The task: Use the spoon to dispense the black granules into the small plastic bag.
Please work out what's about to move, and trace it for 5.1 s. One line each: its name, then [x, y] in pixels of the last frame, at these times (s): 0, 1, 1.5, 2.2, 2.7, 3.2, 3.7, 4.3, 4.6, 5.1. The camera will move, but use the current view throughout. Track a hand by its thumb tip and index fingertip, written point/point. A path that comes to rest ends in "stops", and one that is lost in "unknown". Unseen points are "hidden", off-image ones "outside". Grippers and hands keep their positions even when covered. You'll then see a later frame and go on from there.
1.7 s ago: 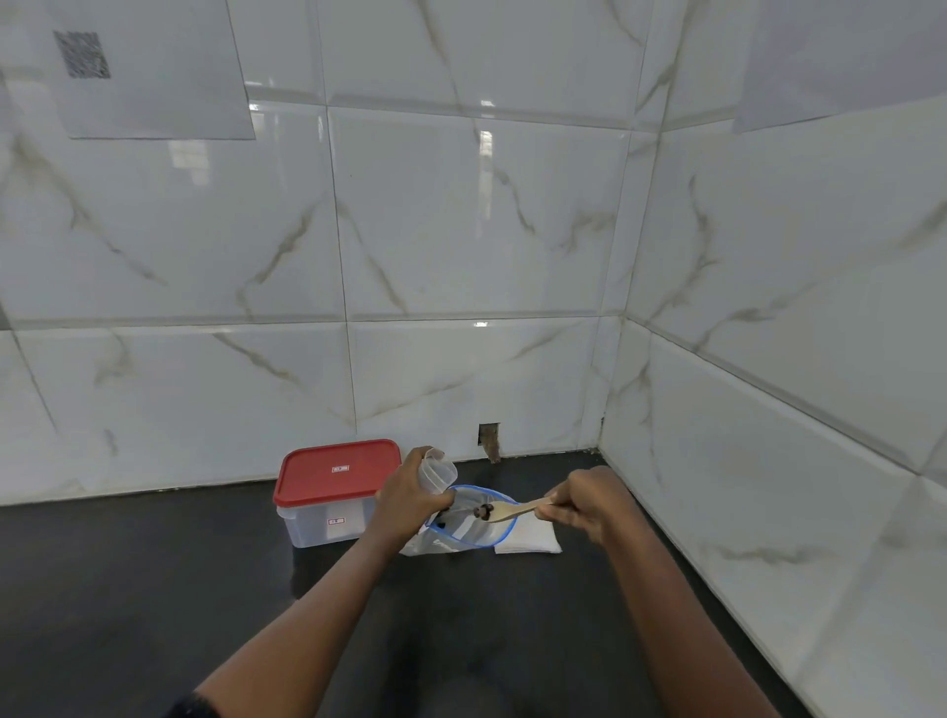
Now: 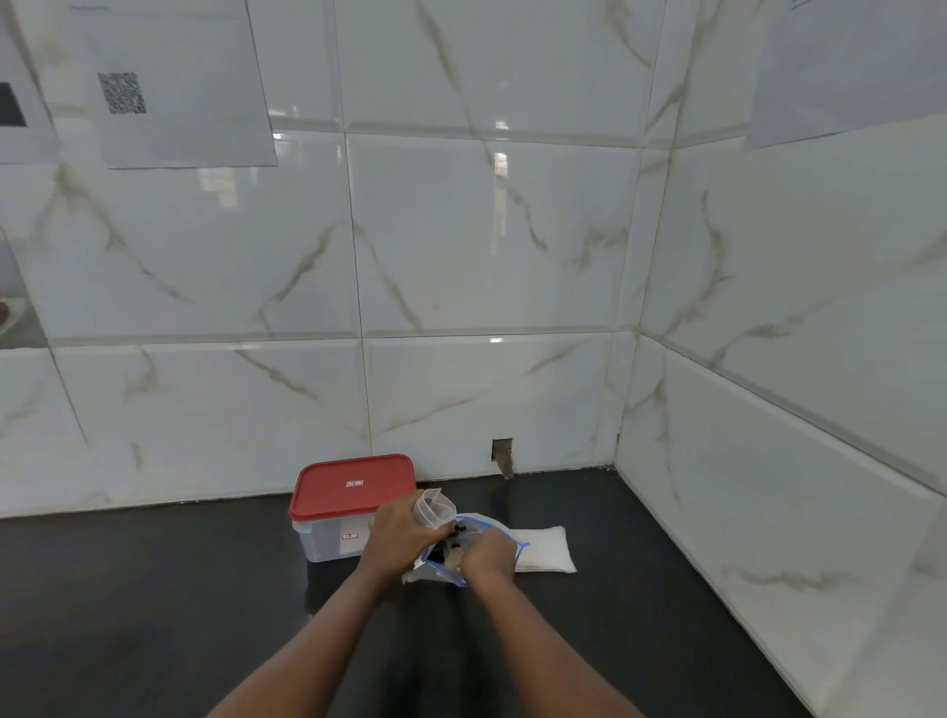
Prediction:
wooden spoon: [456, 557] hidden hidden [465, 539] [512, 528] [487, 474] [471, 466] [486, 539] [481, 561] [473, 600]
large zip bag with blue seal: [471, 548] [471, 536] [475, 534] [467, 539] [471, 536] [484, 542] [480, 538] [463, 542] [462, 573] [470, 597]
small clear plastic bag: [434, 511] [434, 498] [438, 497] [446, 497] [439, 481] [450, 495] [447, 494] [440, 498] [455, 522] [472, 493]
left hand: [457, 521]/[442, 514] [458, 510]/[443, 491] [458, 506]/[445, 490] [465, 505]/[453, 495] [460, 500]/[446, 466] [478, 518]/[456, 477] [471, 513]/[451, 476] [462, 516]/[449, 482] [476, 551]/[469, 508] [466, 443]/[468, 439]

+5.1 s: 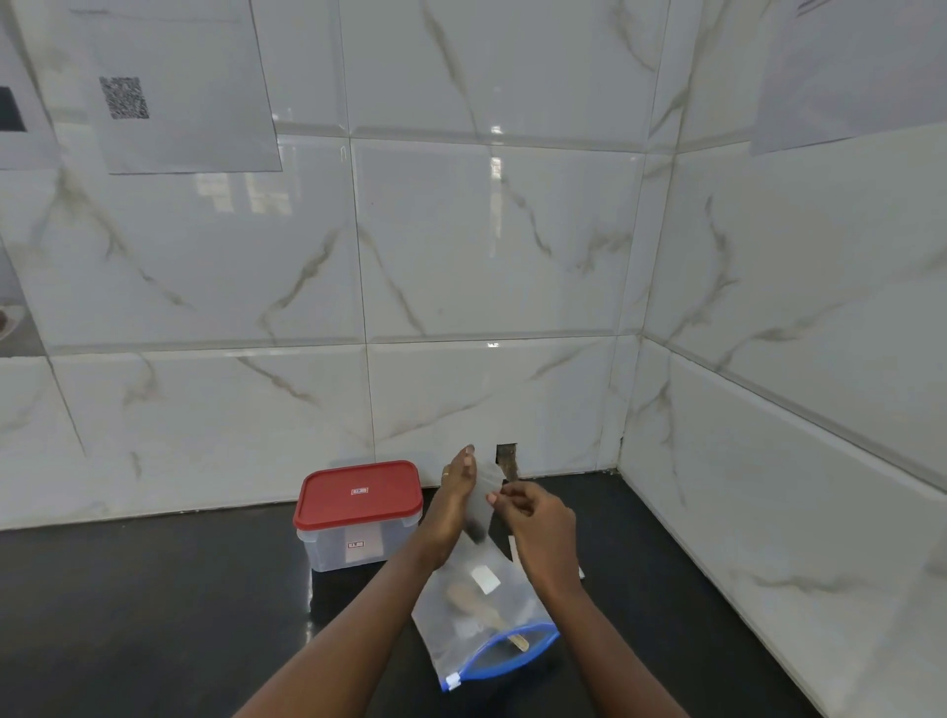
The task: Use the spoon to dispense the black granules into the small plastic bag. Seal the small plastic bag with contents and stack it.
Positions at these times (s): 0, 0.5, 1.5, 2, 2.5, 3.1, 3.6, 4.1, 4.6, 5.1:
small clear plastic bag: [482, 500] [503, 506] [506, 506] [516, 501] [536, 506] [597, 533] [651, 594] [666, 614] stops
small clear plastic bag: hidden hidden hidden hidden hidden hidden hidden hidden [560, 553] [556, 512]
left hand: [477, 450]/[476, 445] [480, 474]/[486, 476] [488, 464]/[494, 475] [511, 471]/[514, 470] [531, 474]/[530, 472] [581, 499]/[593, 504] [641, 549]/[643, 553] [597, 542]/[603, 527] [553, 528]/[550, 525] [555, 497]/[561, 510]
right hand: [490, 491]/[494, 489] [542, 478]/[533, 478] [520, 476]/[518, 475] [526, 466]/[523, 465] [543, 477]/[540, 475] [640, 525]/[635, 520] [691, 585]/[686, 581] [648, 559]/[650, 552] [593, 553]/[583, 553] [553, 503]/[563, 501]

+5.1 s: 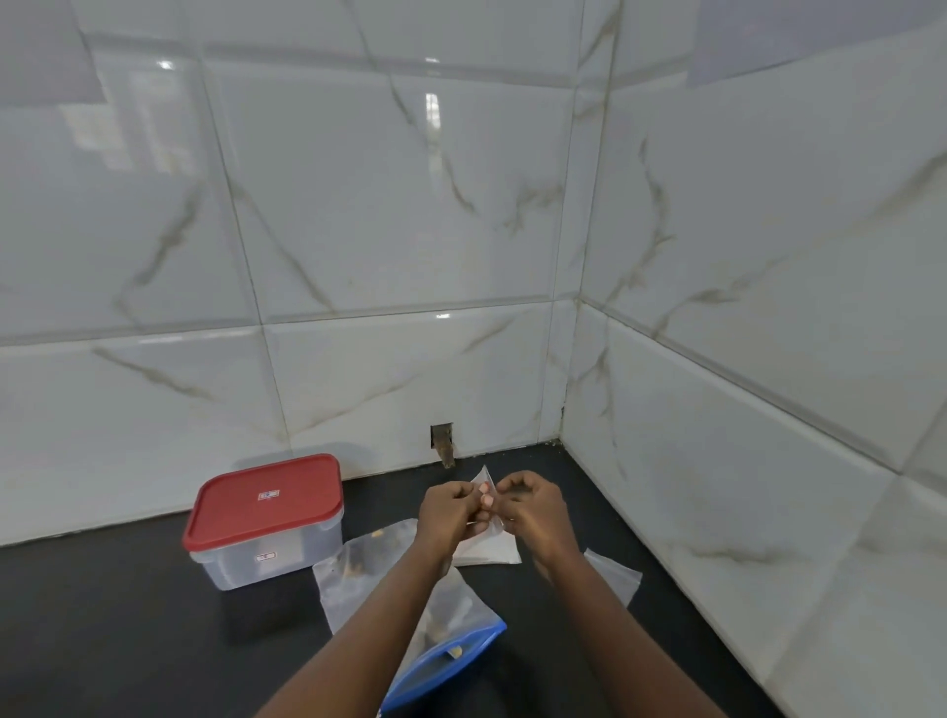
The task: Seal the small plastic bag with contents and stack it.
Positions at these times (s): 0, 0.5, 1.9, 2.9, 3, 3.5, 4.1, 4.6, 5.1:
wooden spoon: [435, 634] [435, 634] [435, 634] hidden hidden hidden hidden hidden [374, 573]
large zip bag with blue seal: [407, 607] [407, 607] [407, 607] [379, 572] [375, 565] [394, 525] [399, 549] [405, 570] [400, 572]
small clear plastic bag: [485, 503] [463, 548] [441, 574] [379, 505] [375, 510] [361, 478] [376, 508] [381, 520] [366, 525]
left hand: [485, 486]/[492, 499] [451, 509]/[437, 535] [461, 598]/[444, 537] [390, 529]/[379, 477] [376, 541]/[374, 479] [366, 499]/[361, 453] [387, 528]/[374, 490] [396, 534]/[377, 502] [383, 547]/[366, 508]
right hand: [481, 496]/[492, 492] [483, 498]/[470, 495] [473, 564]/[463, 557] [412, 560]/[413, 557] [408, 577]/[406, 556] [435, 484]/[422, 506] [444, 522]/[436, 514] [421, 576]/[424, 560] [381, 578]/[376, 570]

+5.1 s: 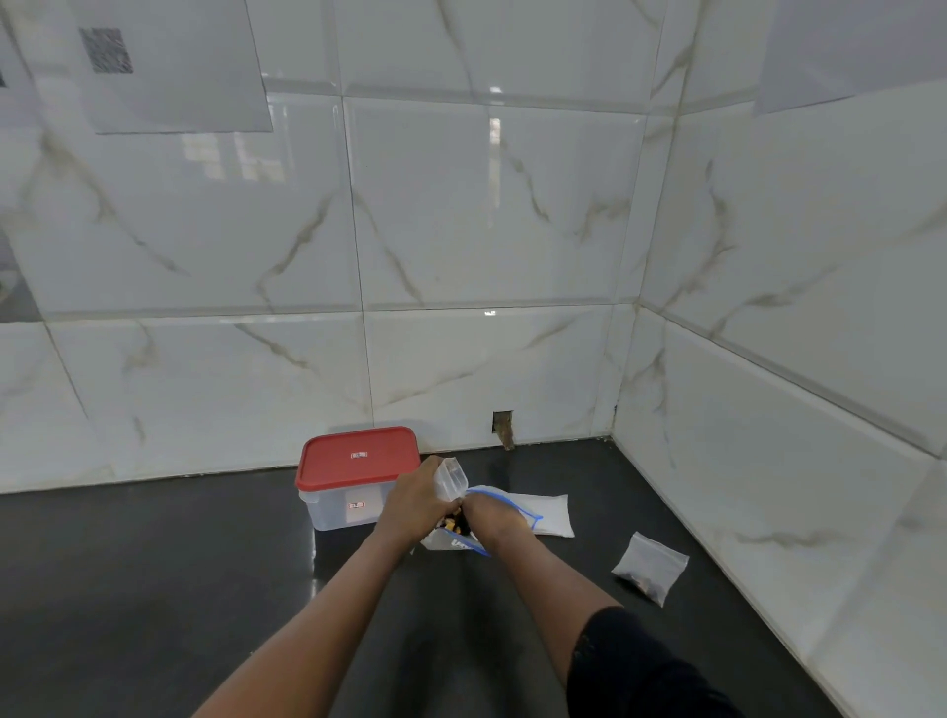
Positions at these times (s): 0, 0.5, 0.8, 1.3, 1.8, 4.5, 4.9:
wooden spoon: [451, 523] [466, 512] [473, 517] [481, 523] [488, 525] hidden hidden
large zip bag with blue seal: [473, 524] [478, 520] [480, 522] [485, 523] [494, 526] [474, 506] [480, 504]
small clear plastic bag: [450, 480] [460, 475] [463, 480] [472, 480] [481, 484] [463, 465] [460, 467]
left hand: [463, 498]/[449, 467] [476, 488]/[457, 460] [475, 493]/[459, 474] [483, 496]/[468, 472] [486, 503]/[475, 484] [476, 482]/[467, 451] [477, 481]/[467, 457]
right hand: [459, 526]/[453, 521] [483, 520]/[479, 511] [489, 520]/[484, 511] [499, 520]/[494, 513] [506, 519]/[508, 518] unknown

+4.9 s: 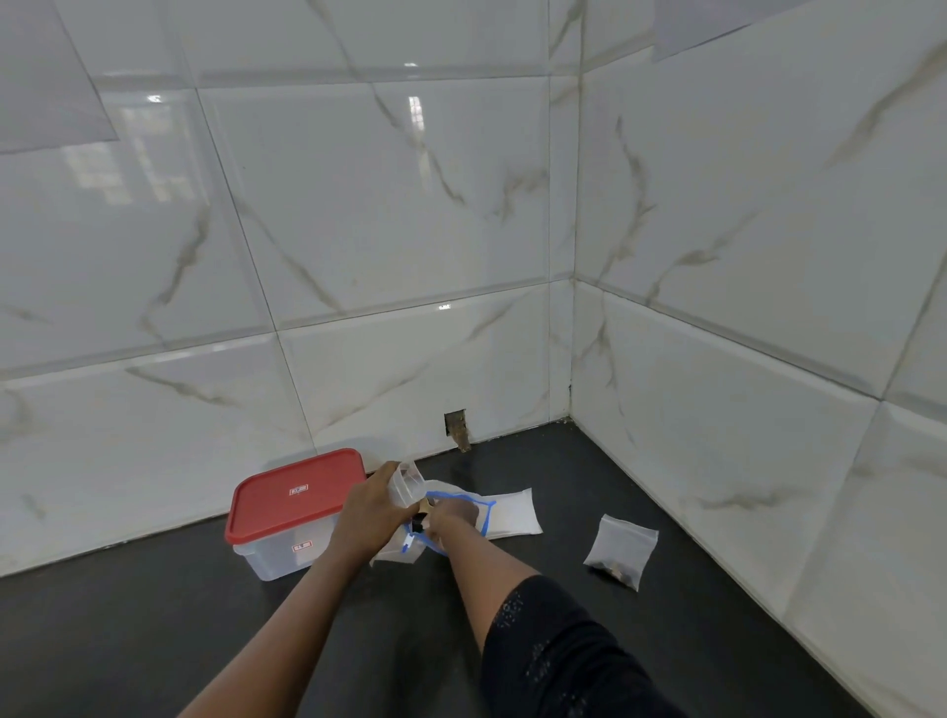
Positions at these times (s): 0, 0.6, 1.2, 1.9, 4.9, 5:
wooden spoon: hidden [425, 504] [424, 512] [474, 526] hidden hidden
left hand: [425, 499]/[412, 474] [417, 483]/[410, 467] [412, 490]/[396, 467] [426, 509]/[397, 464] stops

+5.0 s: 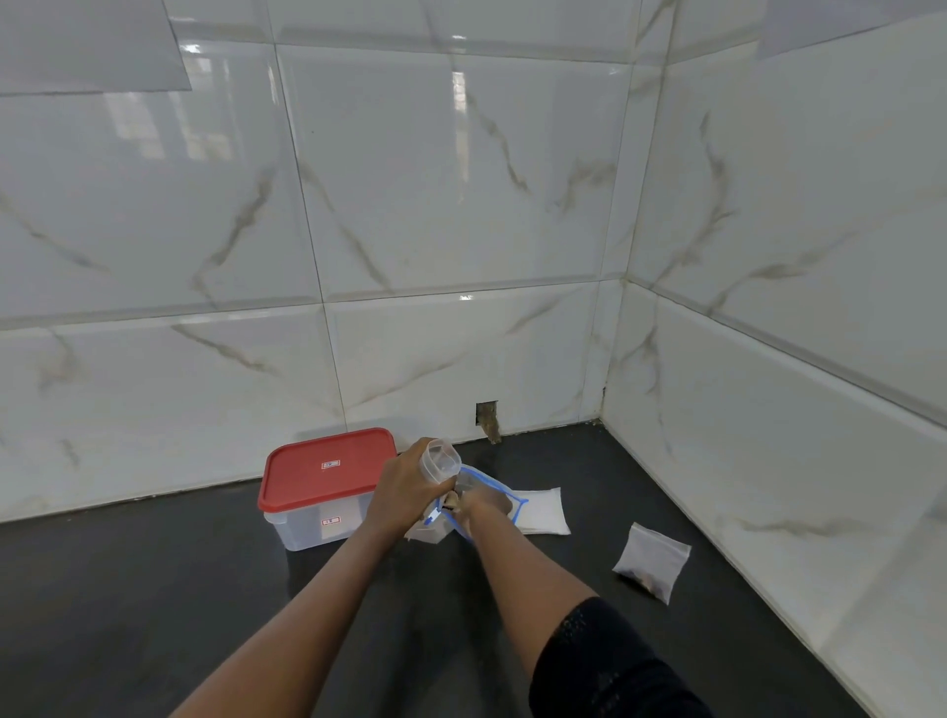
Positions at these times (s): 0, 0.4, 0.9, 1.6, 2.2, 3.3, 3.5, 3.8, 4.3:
wooden spoon: hidden hidden [463, 501] [523, 484] [470, 464] hidden hidden hidden hidden
large zip bag with blue seal: [462, 505] [462, 503] [465, 500] [479, 519] [477, 520] [448, 497] [451, 495] [458, 518] [461, 512]
small clear plastic bag: [440, 462] [437, 462] [446, 458] [442, 477] [440, 482] [406, 484] [414, 479] [425, 484] [437, 482]
left hand: [457, 474]/[440, 444] [456, 476]/[438, 446] [460, 470]/[445, 445] [475, 496]/[441, 456] [468, 495]/[433, 459] [433, 484]/[410, 472] [436, 478]/[415, 467] [445, 488]/[428, 465] [453, 486]/[435, 458]

